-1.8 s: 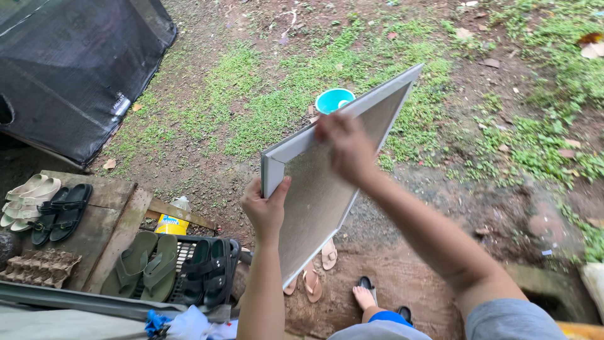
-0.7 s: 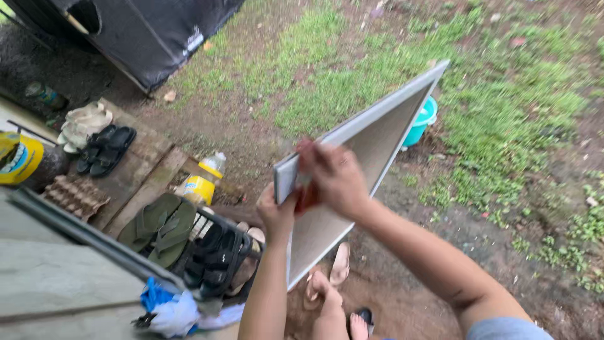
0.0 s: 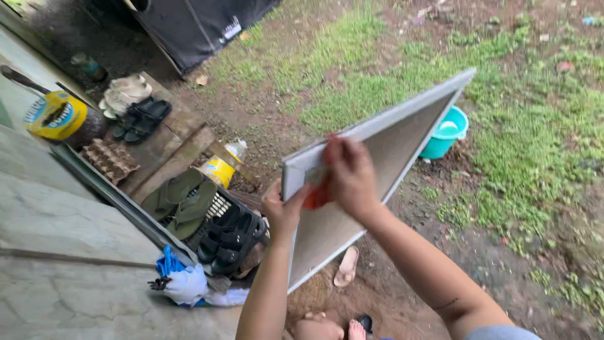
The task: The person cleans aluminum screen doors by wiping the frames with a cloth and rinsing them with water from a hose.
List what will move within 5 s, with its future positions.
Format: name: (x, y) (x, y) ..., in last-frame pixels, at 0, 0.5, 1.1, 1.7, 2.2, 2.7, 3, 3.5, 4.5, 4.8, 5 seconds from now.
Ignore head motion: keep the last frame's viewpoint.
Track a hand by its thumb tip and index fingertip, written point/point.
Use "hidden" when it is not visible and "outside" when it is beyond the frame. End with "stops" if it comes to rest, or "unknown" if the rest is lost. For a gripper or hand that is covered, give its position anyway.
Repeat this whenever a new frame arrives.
small aluminum-framed screen: (359, 189) (377, 184) (408, 171) (373, 187) (363, 192) (418, 187) (479, 197) outside outside outside outside
orange cloth: (321, 184) (361, 165) (377, 130) (355, 175) (395, 156) (506, 175) (484, 205) outside outside outside outside
left hand: (306, 185)/(299, 183) (334, 179)/(325, 182) (359, 170)/(354, 171) (333, 184)/(328, 183) (319, 187)/(314, 193) (379, 171)/(370, 170) (450, 163)/(437, 161) outside outside unknown
right hand: (316, 175)/(318, 145) (373, 149)/(379, 114) (384, 151)/(382, 116) (371, 152)/(365, 121) (412, 127)/(416, 100) (545, 164)/(578, 143) (527, 214)/(560, 202) outside outside outside outside

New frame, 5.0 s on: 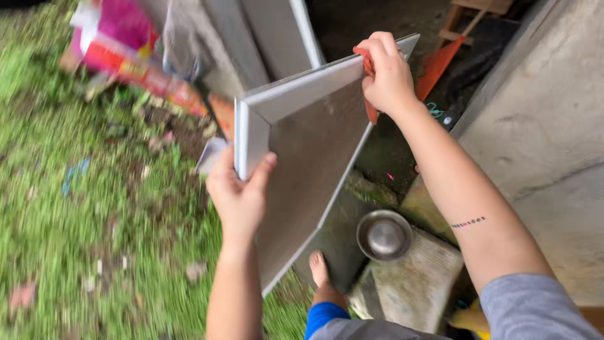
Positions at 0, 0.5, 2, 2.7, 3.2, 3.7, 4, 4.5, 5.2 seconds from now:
small aluminum-framed screen: (302, 156) (379, 102) outside outside (431, 45) (415, 101) (400, 116) (356, 139) (327, 109)
orange cloth: (367, 85) (456, 41) outside outside outside (439, 67) (416, 67) (364, 25) outside
left hand: (271, 157)/(256, 146) (347, 106)/(333, 110) outside (353, 2)/(331, 5) (373, 96)/(347, 113) (421, 93)/(411, 98) (393, 113)/(383, 120) (345, 146)/(336, 159) (340, 60)/(318, 62)
right hand: (371, 79)/(358, 55) (465, 20)/(458, 8) outside outside outside (426, 69)/(413, 75) (402, 68)/(392, 71) (347, 26)/(342, 25) outside

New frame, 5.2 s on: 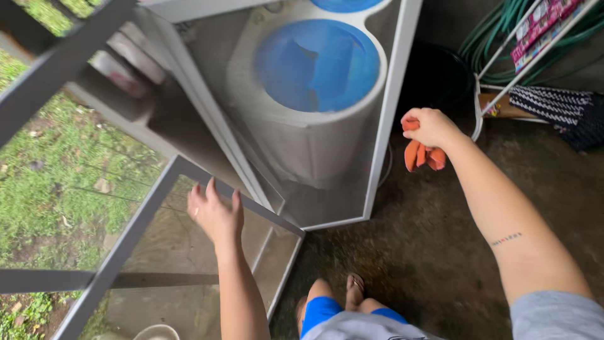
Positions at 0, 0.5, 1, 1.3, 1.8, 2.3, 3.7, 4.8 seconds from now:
orange cloth: (421, 151) (408, 127) (399, 119) (430, 79) (456, 17) (438, 9) (450, 21) outside
large aluminum-framed screen: (297, 113) (297, 113) (309, 89) (327, 39) (348, 5) (347, 30) (352, 42) outside
left hand: (237, 193)/(211, 181) (228, 127)/(196, 127) (207, 116)/(198, 127) (228, 93)/(220, 103) (294, 80)/(280, 94) (325, 109)/(309, 126) (333, 92)/(318, 103) outside
right hand: (405, 135)/(405, 123) (401, 108)/(423, 80) (399, 93)/(413, 83) (436, 49)/(451, 35) outside outside outside outside

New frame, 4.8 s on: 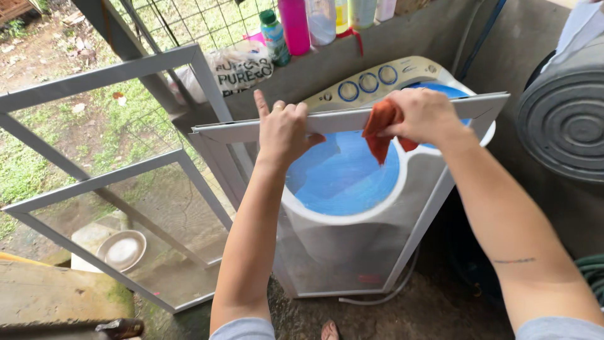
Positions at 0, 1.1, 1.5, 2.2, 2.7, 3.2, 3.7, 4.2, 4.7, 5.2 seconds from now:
orange cloth: (383, 127) (272, 147) (270, 145) (302, 133) (392, 96) (446, 131) (444, 81) (463, 31) (473, 27) (477, 29)
large aluminum-framed screen: (344, 194) (260, 205) (260, 204) (265, 202) (247, 195) stops
left hand: (320, 143)/(300, 119) (210, 166)/(184, 152) (242, 159)/(225, 124) (243, 136)/(245, 104) (377, 132)/(387, 93) (434, 118)/(442, 95) (431, 79)/(436, 65) (451, 32)/(458, 19) (463, 28)/(469, 19) (465, 31)/(474, 21)
right hand: (381, 132)/(388, 106) (269, 154)/(271, 128) (274, 141)/(256, 117) (313, 123)/(290, 103) (417, 80)/(400, 64) (459, 115)/(443, 100) (445, 56)/(444, 45) outside outside outside

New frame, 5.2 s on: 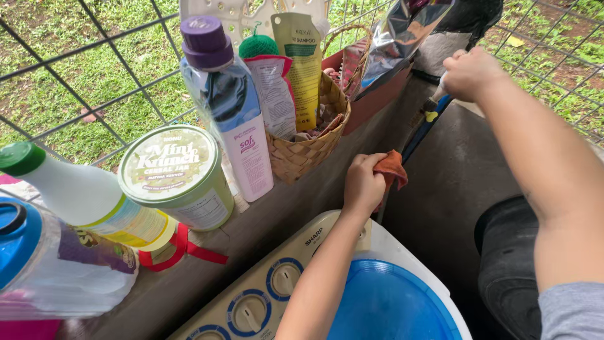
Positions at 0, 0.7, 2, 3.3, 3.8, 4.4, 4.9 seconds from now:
orange cloth: (391, 170) (374, 187) outside outside outside outside outside
left hand: (375, 172)/(383, 155) (357, 187)/(366, 169) outside outside outside outside outside
right hand: (454, 90)/(456, 89) (437, 91)/(440, 86) outside outside outside outside outside

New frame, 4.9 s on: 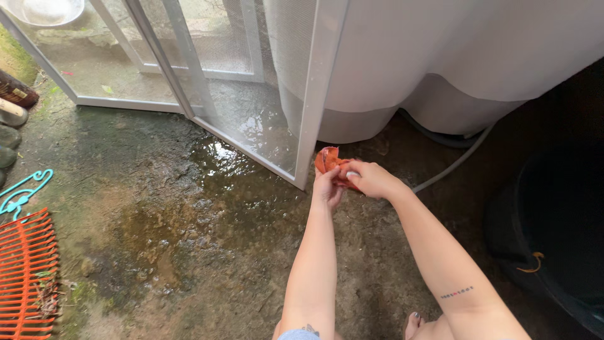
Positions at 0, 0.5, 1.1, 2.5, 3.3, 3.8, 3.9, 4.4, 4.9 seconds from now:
orange cloth: (330, 164) (334, 179) (333, 172) (334, 171) (334, 171) (338, 186) (340, 177) stops
gray water hose: (448, 170) (457, 175) (467, 170) (464, 175) (469, 176) stops
left hand: (336, 166)/(329, 152) (328, 165)/(332, 164) (344, 173)/(328, 156) (343, 177)/(326, 162) (345, 166)/(333, 155) (327, 166)/(335, 168) (337, 173)/(338, 162) (327, 162)/(334, 162) (344, 172)/(328, 153)
right hand: (349, 175)/(343, 172) (348, 182)/(349, 178) (352, 179)/(351, 176) (358, 177)/(356, 173) stops

